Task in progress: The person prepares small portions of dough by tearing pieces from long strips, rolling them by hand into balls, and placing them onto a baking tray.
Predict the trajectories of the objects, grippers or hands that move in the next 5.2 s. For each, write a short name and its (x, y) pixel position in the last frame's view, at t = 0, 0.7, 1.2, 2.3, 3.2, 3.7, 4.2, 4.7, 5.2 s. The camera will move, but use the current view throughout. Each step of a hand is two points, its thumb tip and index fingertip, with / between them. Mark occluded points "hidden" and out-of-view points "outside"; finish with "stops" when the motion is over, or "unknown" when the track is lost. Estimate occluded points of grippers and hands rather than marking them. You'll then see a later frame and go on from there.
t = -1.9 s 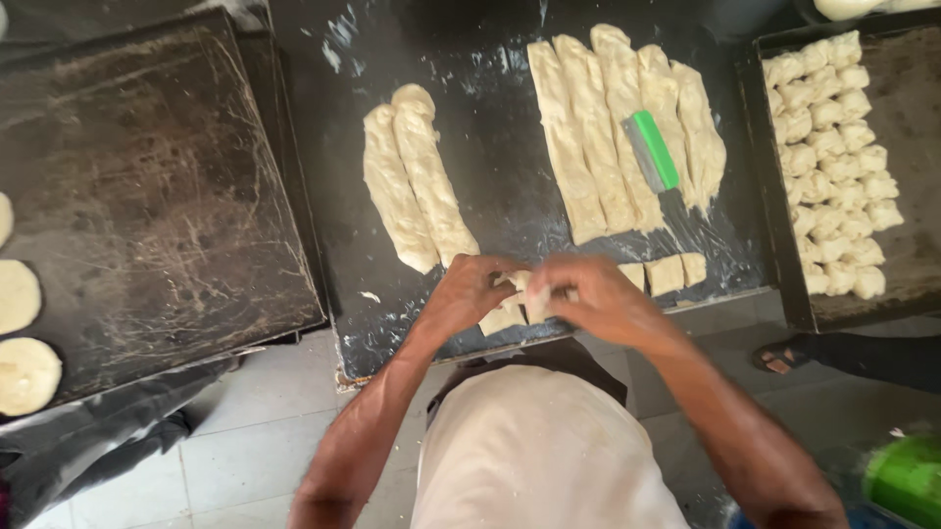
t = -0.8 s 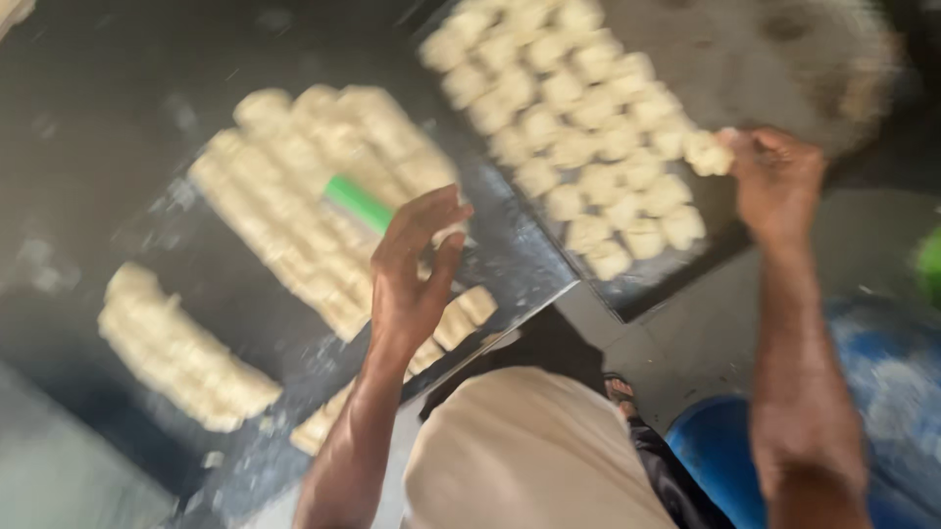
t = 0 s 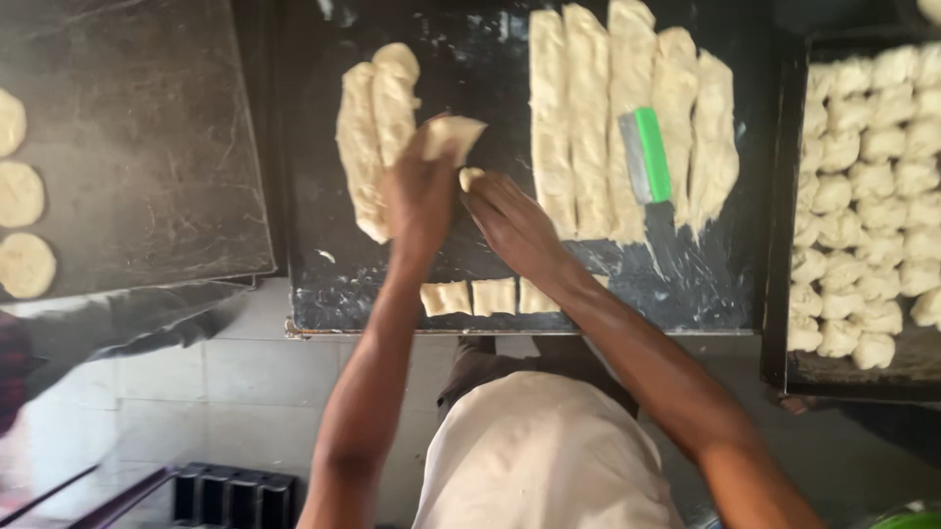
small dough piece: (453, 140) (538, 236) (543, 245) (895, 362) (912, 340) (922, 327) stops
small dough piece: hidden hidden hidden hidden (580, 251) (533, 269) (548, 253) (538, 265) (561, 277)
left hand: (449, 157)/(438, 132) (535, 261)/(546, 200) (527, 278)/(549, 252) (773, 278)/(826, 272) (577, 286)/(600, 261) (526, 276)/(519, 239) (544, 254)/(543, 231) (530, 270)/(562, 250) (566, 271)/(584, 244)
right hand: (481, 217)/(471, 199) (551, 243)/(561, 206) (555, 273)/(566, 234) (929, 391)/(882, 367) outside (616, 212)/(614, 184) (611, 308)/(609, 285) (535, 313)/(527, 279) (586, 280)/(587, 260)

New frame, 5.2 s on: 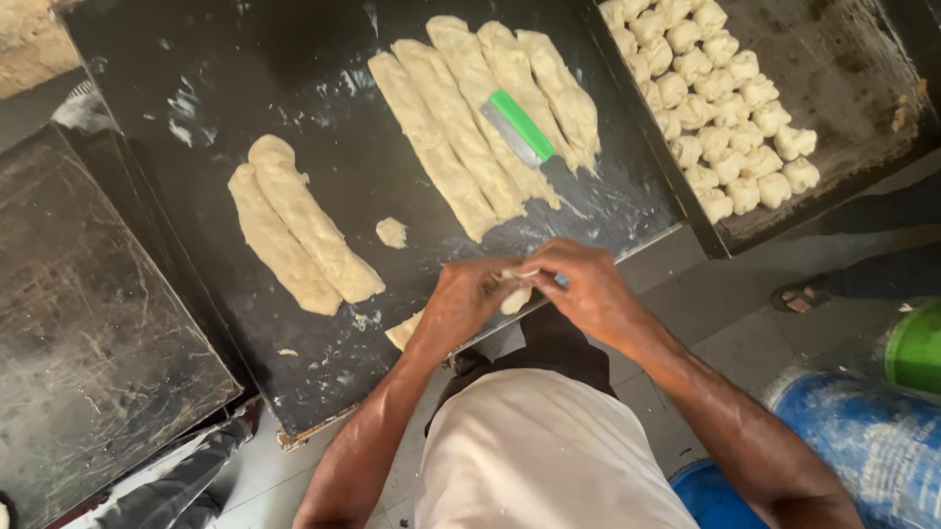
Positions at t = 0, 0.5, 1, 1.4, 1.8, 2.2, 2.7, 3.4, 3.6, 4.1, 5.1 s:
small dough piece: (515, 291) (613, 222) (665, 89) outside stops
small dough piece: hidden hidden (493, 299) (447, 298) (493, 328) (467, 310) (477, 308) (561, 281) (557, 278) (697, 132) (719, 7)
small dough piece: (427, 326) (427, 326) (427, 326) (427, 326) (427, 326) (427, 326) (427, 326) (427, 326) (427, 326) (411, 327) (379, 328)
tiny dough scrap: (391, 232) (391, 232) (391, 232) (391, 232) (391, 232) (391, 232) (391, 232) (391, 232) (391, 232) (391, 232) (362, 253)
left hand: (516, 284)/(521, 256) (606, 208)/(630, 184) (477, 292)/(474, 264) (434, 305)/(432, 298) (486, 335)/(490, 321) (465, 317)/(463, 301) (476, 311)/(493, 292) (519, 275)/(510, 255) (555, 270)/(564, 261) (599, 190)/(614, 156) (379, 334)/(369, 318)
right hand: (533, 283)/(526, 267) (649, 189)/(628, 182) (730, 6)/outside (598, 202)/(598, 191) (558, 208)/(551, 189) (601, 282)/(589, 262) (492, 349)/(476, 324) (575, 367)/(556, 351) (571, 275)/(567, 239) (769, 75)/(717, 83) (370, 262)/(365, 248)

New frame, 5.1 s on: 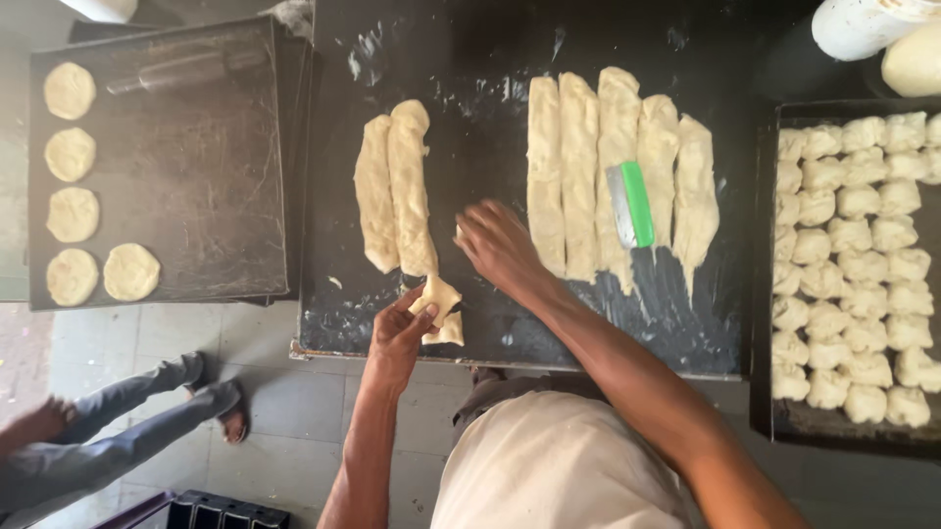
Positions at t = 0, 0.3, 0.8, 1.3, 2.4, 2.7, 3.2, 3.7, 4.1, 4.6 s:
small dough piece: (919, 369) (919, 369) (919, 369) (919, 369) hidden hidden (937, 417) (924, 392) stops
small dough piece: (435, 298) (447, 299) (525, 335) (530, 335) outside outside stops
small dough piece: (445, 331) (445, 331) (445, 331) (445, 331) hidden hidden (408, 276) (509, 328) (513, 314) (497, 347)
tiny dough scrap: (460, 231) (505, 316) hidden hidden hidden hidden hidden hidden hidden hidden
left hand: (435, 308)/(433, 287) (445, 310)/(445, 295) (514, 333)/(540, 318) (519, 355)/(544, 323) (636, 275)/(660, 261) (455, 265)/(457, 249) (401, 273)/(393, 270) (508, 326)/(516, 311) (520, 316)/(523, 308) (510, 357)/(535, 335)
right hand: (462, 243)/(465, 228) (505, 315)/(497, 301) (528, 393)/(514, 361) (540, 355)/(546, 338) outside outside (903, 419)/outside (686, 261)/(695, 256) (659, 336)/(656, 329) (520, 373)/(510, 349)

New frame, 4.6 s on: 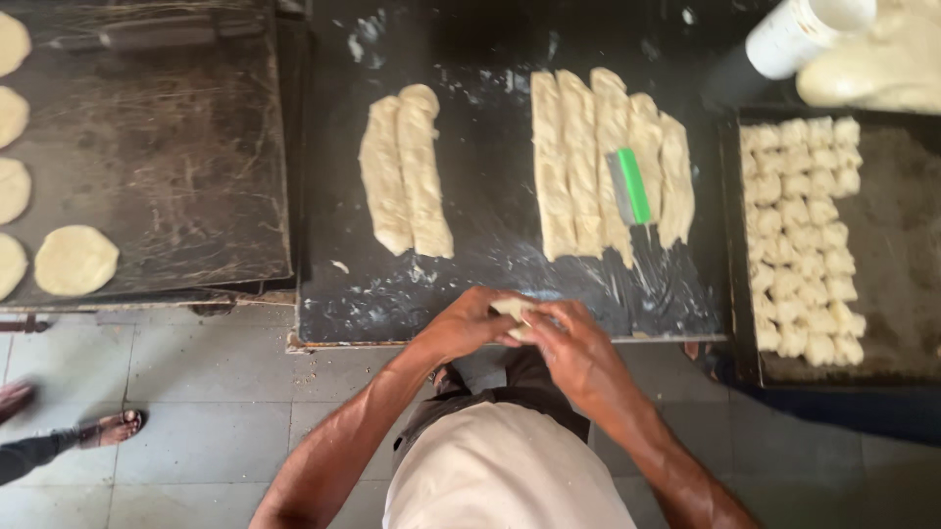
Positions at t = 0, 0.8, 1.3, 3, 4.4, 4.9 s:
long dough strip: (551, 165) (551, 165) (551, 165) (551, 165) (564, 285) (568, 277)
small dough piece: (515, 314) (589, 284) (669, 272) hidden (928, 170) (928, 170)
left hand: (522, 326)/(539, 307) (528, 286)/(522, 279) (647, 277)/(667, 270) (486, 268)/(488, 255) (490, 280)/(506, 276) (477, 271)/(471, 249)
right hand: (536, 338)/(527, 316) (613, 328)/(591, 286) (650, 296)/(659, 269) (534, 136)/(562, 112) (645, 316)/(669, 273) (593, 325)/(625, 263)

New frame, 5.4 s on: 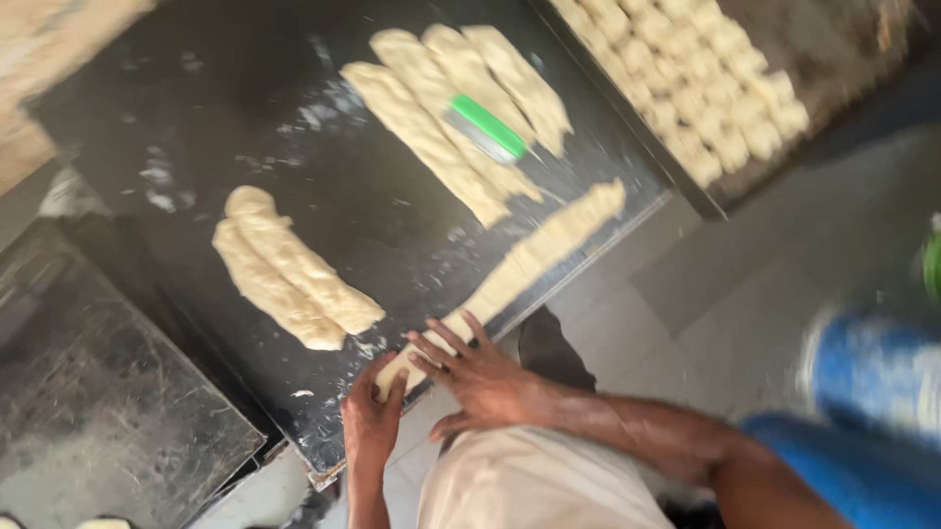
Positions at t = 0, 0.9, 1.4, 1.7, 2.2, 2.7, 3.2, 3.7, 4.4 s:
green-handled dough scraper: (487, 129) (397, 336) (448, 289) (502, 208) (538, 161) (543, 143) (492, 113) stops
long dough strip: (503, 282) (526, 271) hidden hidden hidden hidden hidden hidden hidden
small dough piece: hidden hidden (404, 392) (405, 376) (408, 347) (411, 297) (419, 262) (375, 266) (344, 248)
left hand: (407, 373)/(390, 352) (414, 369)/(399, 358) (413, 390)/(397, 378) (416, 385)/(399, 363) (411, 354)/(405, 334) (411, 293)/(405, 277) (420, 264)/(410, 253) (379, 270)/(361, 266) (338, 246)/(341, 236)
right hand: (434, 445)/(414, 356) (403, 329)/(390, 307) (446, 286)/(438, 262) (496, 229)/(491, 201) (529, 190)/(530, 152) (532, 155)/(539, 105) (560, 152)/(560, 115) (598, 197)/(579, 175) (453, 216)/(434, 203)

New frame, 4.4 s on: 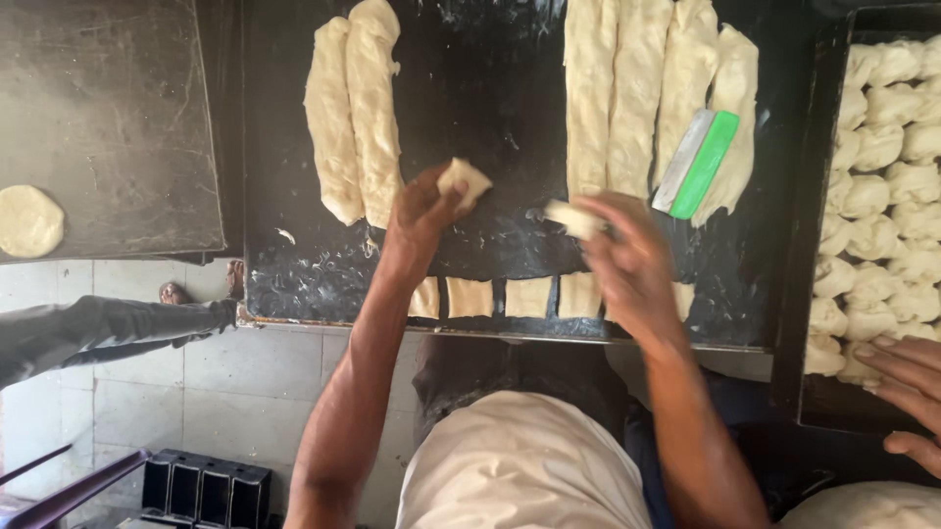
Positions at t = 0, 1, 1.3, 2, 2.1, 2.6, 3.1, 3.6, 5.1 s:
small dough piece: (463, 182) (500, 176) (504, 245) (593, 268) (631, 251) outside outside outside outside
small dough piece: (681, 301) (681, 301) (681, 301) (681, 301) (681, 301) (681, 301) (681, 301) (547, 231) (535, 282)
tiny dough scrap: (573, 219) (478, 155) stops
left hand: (461, 179)/(465, 163) (501, 179)/(499, 152) (506, 246)/(524, 214) (576, 286)/(585, 251) (625, 253)/(647, 234) (815, 221)/(850, 206) (598, 249)/(606, 222) (526, 221)/(538, 218) (530, 309)/(541, 275)
right hand: (589, 236)/(580, 208) (518, 233)/(495, 203) (516, 245)/(522, 203) (596, 282)/(601, 254) (617, 296)/(638, 250) outside outside (604, 290)/(616, 283) (549, 309)/(548, 259)

